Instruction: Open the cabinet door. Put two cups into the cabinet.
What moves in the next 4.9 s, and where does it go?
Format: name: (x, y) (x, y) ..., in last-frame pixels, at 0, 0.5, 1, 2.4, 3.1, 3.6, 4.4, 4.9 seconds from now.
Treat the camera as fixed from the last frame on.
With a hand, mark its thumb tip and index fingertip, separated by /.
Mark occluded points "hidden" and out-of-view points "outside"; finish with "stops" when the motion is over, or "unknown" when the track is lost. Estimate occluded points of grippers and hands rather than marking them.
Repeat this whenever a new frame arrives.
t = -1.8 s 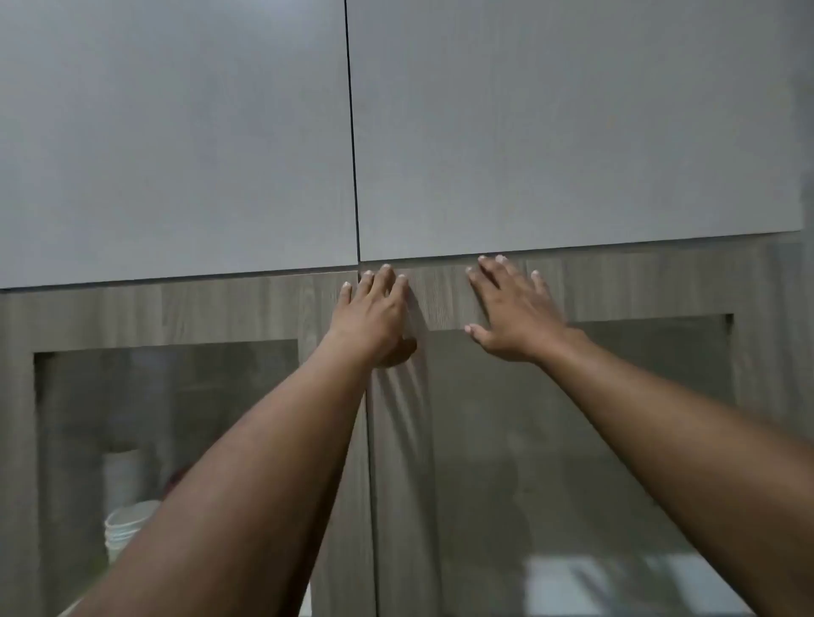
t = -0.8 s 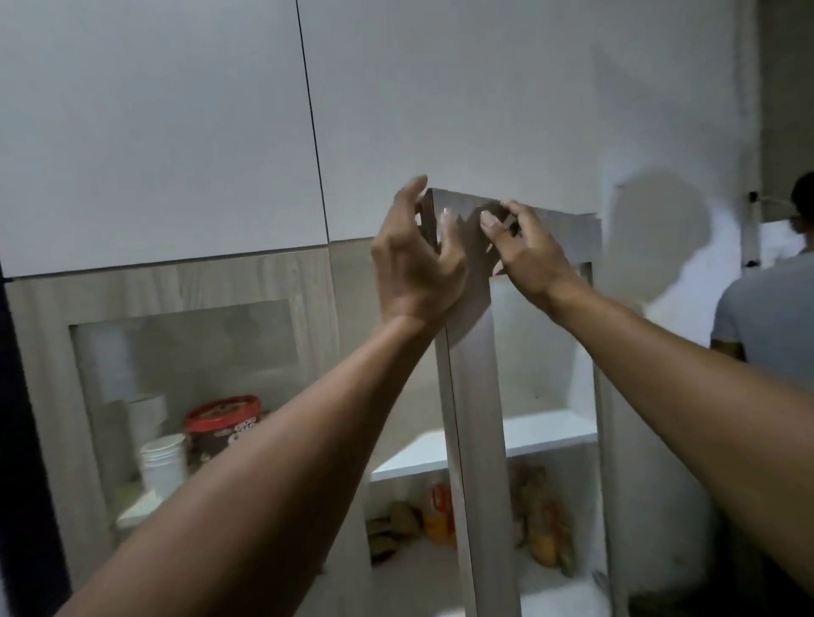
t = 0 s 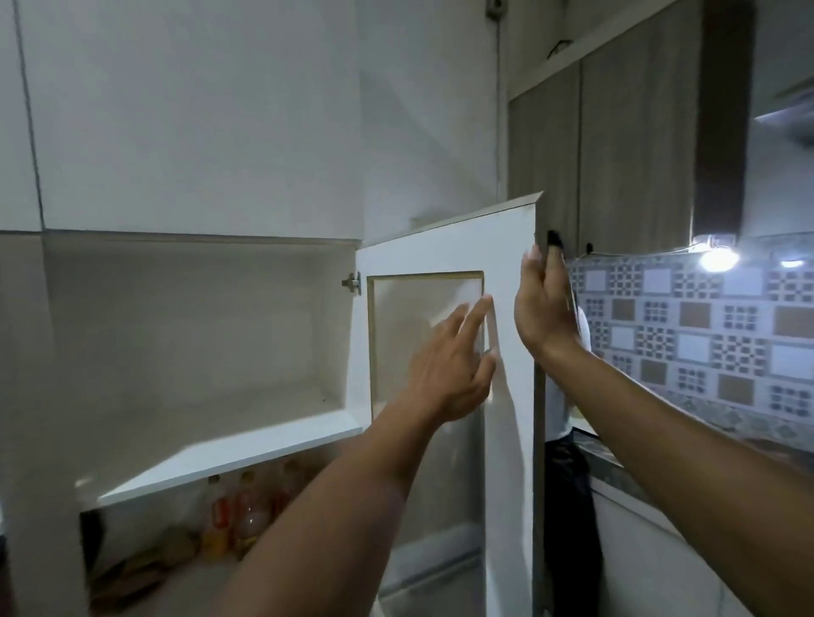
wood-framed glass cabinet door: (439, 439) (470, 409) (470, 415) hidden hidden hidden hidden hidden
left hand: (499, 348)/(488, 294) (546, 355)/(539, 309) (549, 355)/(538, 310) outside outside outside outside outside
right hand: (534, 250)/(539, 243) (581, 313)/(611, 276) (571, 323)/(598, 282) outside outside outside outside outside

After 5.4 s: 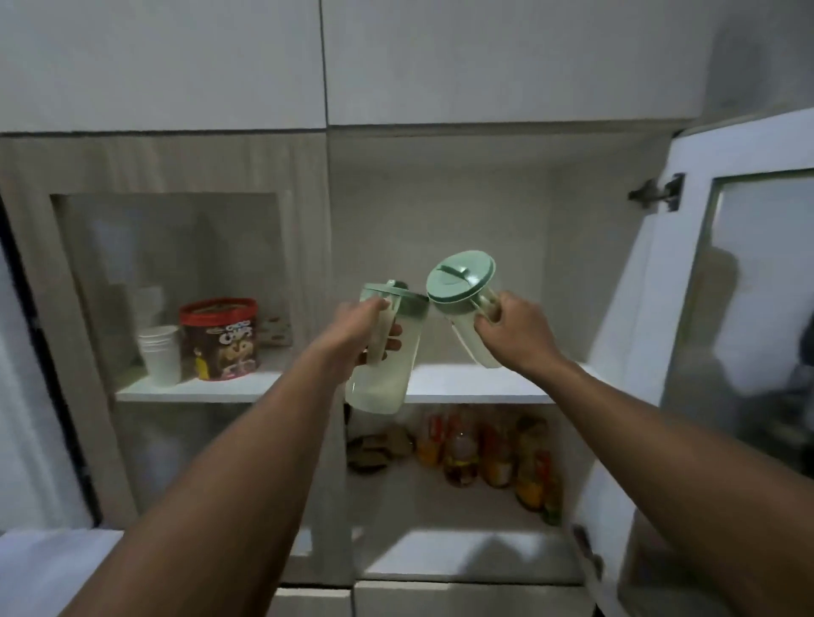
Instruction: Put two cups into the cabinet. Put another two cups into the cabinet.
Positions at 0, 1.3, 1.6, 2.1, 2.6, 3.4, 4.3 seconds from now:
clear pitcher with green lid: (468, 305) (532, 300) stops
clear pitcher with green lid: (385, 349) (494, 294) stops
left hand: (385, 304)/(393, 318) (497, 286)/(499, 296) (499, 283)/(498, 298) (497, 298)/(477, 290) (304, 374)/(279, 361) outside outside
right hand: (479, 316)/(491, 322) (531, 290)/(537, 295) (528, 296)/(547, 297) (511, 297)/(517, 295) (320, 363)/(322, 358) outside outside

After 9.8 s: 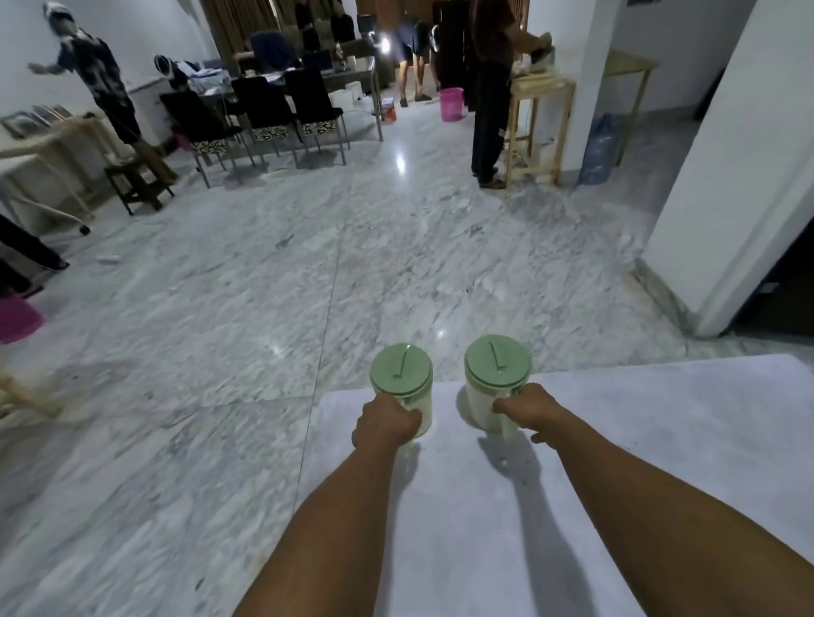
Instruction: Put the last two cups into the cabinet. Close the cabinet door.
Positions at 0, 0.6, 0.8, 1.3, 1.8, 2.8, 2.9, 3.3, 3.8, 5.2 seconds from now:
clear pitcher with green lid: (496, 380) (646, 445) outside hidden hidden hidden hidden hidden hidden hidden
clear pitcher with green lid: (403, 387) (493, 439) (711, 578) hidden hidden hidden hidden hidden hidden hidden
left hand: (422, 413)/(394, 406) (513, 377)/(490, 394) (761, 444)/(708, 476) unknown
right hand: (493, 408)/(507, 401) (665, 416)/(691, 416) outside unknown

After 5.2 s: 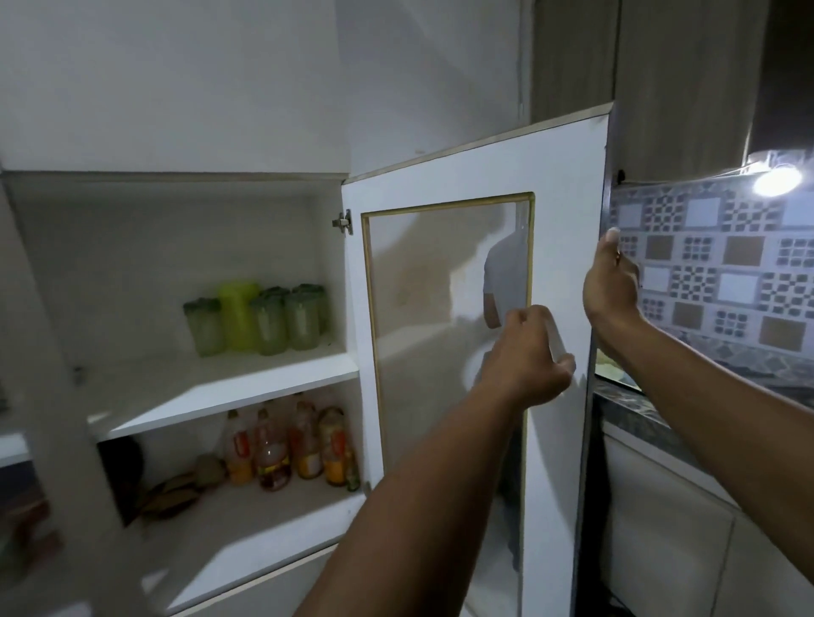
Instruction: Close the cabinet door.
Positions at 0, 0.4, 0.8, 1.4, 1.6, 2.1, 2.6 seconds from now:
wood-framed glass cabinet door: (458, 388) (434, 379) (337, 385) (264, 386) (271, 378) (285, 363) (291, 361)
left hand: (577, 357)/(551, 315) (543, 334)/(482, 299) (314, 337)/(291, 329) (80, 380)/(6, 311) (92, 368)/(34, 305) (103, 379)/(89, 323) (106, 383)/(105, 328)
right hand: (628, 217)/(590, 247) (522, 240)/(505, 264) (301, 255)/(295, 272) (148, 358)/(147, 307) (143, 348)/(142, 302) (158, 346)/(152, 302) (169, 347)/(159, 306)

